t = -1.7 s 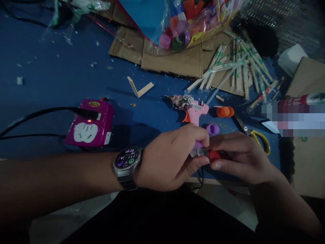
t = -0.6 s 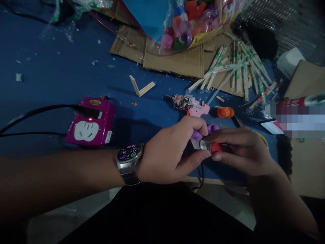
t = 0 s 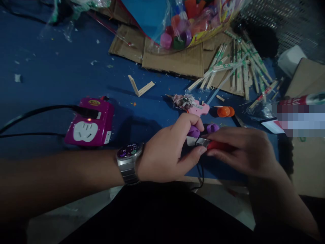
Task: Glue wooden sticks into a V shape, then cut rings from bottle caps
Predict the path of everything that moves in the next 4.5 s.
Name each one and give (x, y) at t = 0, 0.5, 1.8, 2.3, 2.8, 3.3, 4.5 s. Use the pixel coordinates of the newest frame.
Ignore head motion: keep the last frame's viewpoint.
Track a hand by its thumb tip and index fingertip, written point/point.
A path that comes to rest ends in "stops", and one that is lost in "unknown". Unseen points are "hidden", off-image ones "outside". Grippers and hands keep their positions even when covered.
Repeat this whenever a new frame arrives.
purple bottle cap: (193, 132) (192, 132) (194, 134) (197, 136) (191, 131) (187, 125) (188, 127)
red utility knife: (217, 146) (215, 144) (219, 145) (217, 140) (221, 136) (224, 131) (225, 137)
left hand: (203, 149)/(200, 129) (201, 146)/(199, 129) (209, 151)/(202, 129) (203, 151)/(209, 132) (206, 146)/(199, 125) (208, 142)/(198, 124) (199, 136)/(201, 129)
right hand: (206, 156)/(203, 141) (205, 152)/(202, 138) (208, 155)/(202, 139) (206, 148)/(203, 132) (211, 144)/(206, 124) (217, 138)/(209, 114) (217, 143)/(210, 122)

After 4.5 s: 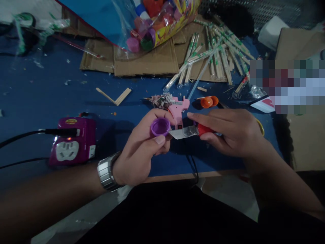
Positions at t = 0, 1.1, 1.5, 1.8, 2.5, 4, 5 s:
purple bottle cap: (160, 127) (161, 129) (161, 127) (162, 127) (162, 125) (147, 119) (155, 123)
left hand: (171, 135)/(175, 127) (180, 139)/(177, 125) (183, 141)/(172, 121) (183, 142)/(170, 121) (183, 138)/(170, 120) (149, 111)/(160, 116) (185, 148)/(166, 121)

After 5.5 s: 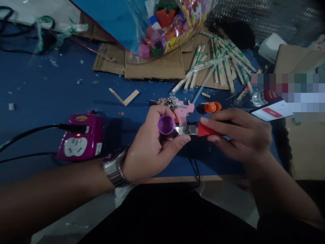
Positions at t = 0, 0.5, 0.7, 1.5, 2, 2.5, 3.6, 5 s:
purple bottle cap: (166, 125) (170, 128) (172, 127) (172, 126) (173, 130) (174, 133) (172, 123) (171, 134)
left hand: (189, 140)/(175, 123) (190, 140)/(178, 123) (191, 139)/(178, 122) (194, 141)/(180, 122) (193, 138)/(180, 123) (193, 138)/(180, 127) (190, 136)/(183, 118) (200, 147)/(178, 136)
right hand: (205, 137)/(200, 122) (203, 134)/(200, 121) (203, 133)/(199, 119) (204, 132)/(202, 119) (203, 134)/(201, 121) (203, 133)/(200, 120) (203, 131)/(202, 115) (201, 137)/(195, 125)

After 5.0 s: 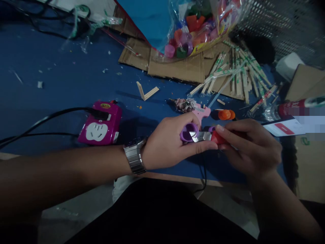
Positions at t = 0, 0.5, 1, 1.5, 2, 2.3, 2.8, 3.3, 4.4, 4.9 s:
purple bottle cap: (189, 133) (191, 134) (194, 133) (197, 133) (199, 136) (199, 136) (198, 140) (196, 132) (197, 130) (198, 134)
red utility knife: (218, 138) (219, 138) (223, 138) (224, 135) (224, 136) (224, 136) (223, 137) (225, 136) (224, 137) (224, 139)
left hand: (219, 150)/(196, 136) (222, 151)/(197, 135) (225, 159)/(201, 133) (220, 147)/(204, 130) (217, 148)/(203, 132) (216, 145)/(204, 134) (214, 147)/(203, 138) (220, 151)/(202, 126) (218, 146)/(207, 126) (220, 152)/(207, 130)
right hand: (216, 141)/(217, 128) (217, 142)/(219, 128) (220, 141)/(224, 126) (218, 141)/(226, 124) (220, 143)/(221, 122) unknown

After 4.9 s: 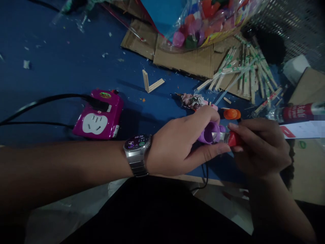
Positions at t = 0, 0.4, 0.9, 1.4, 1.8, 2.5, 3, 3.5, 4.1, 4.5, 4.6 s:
purple bottle cap: (209, 133) (206, 133) (205, 138) (204, 126) (201, 126) (206, 123) (204, 119) (203, 133) (210, 128) (214, 131) (213, 128)
red utility knife: (234, 140) (232, 141) (231, 141) (236, 140) (253, 132) (249, 127) (229, 151) (240, 149) (234, 133) (240, 140) (238, 135)
left hand: (234, 154)/(219, 129) (236, 154)/(215, 133) (239, 155)/(215, 136) (236, 142)/(216, 131) (200, 100)/(208, 133) (211, 106)/(213, 124) (206, 103)/(213, 119) (209, 118)/(209, 136) (226, 127)/(213, 132) (226, 139)/(211, 129) (222, 135)/(211, 127)
right hand: (228, 143)/(234, 125) (228, 145)/(232, 126) (225, 146)/(231, 127) (229, 146)/(230, 124) (224, 131)/(226, 121) (232, 135)/(221, 123) (222, 153)/(216, 152) (218, 160)/(218, 143) (210, 141)/(214, 140) (212, 144)/(218, 142) (212, 141)/(216, 140)

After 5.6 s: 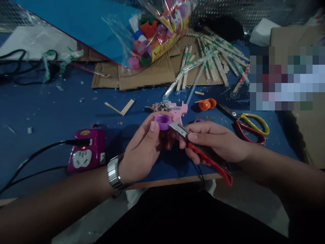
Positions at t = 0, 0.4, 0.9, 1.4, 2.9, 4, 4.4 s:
left hand: (161, 118)/(173, 118) (162, 121)/(175, 119) (168, 124)/(176, 120) (163, 123)/(172, 119) (163, 126)/(169, 118) (163, 126)/(168, 116) (166, 128)/(169, 118)

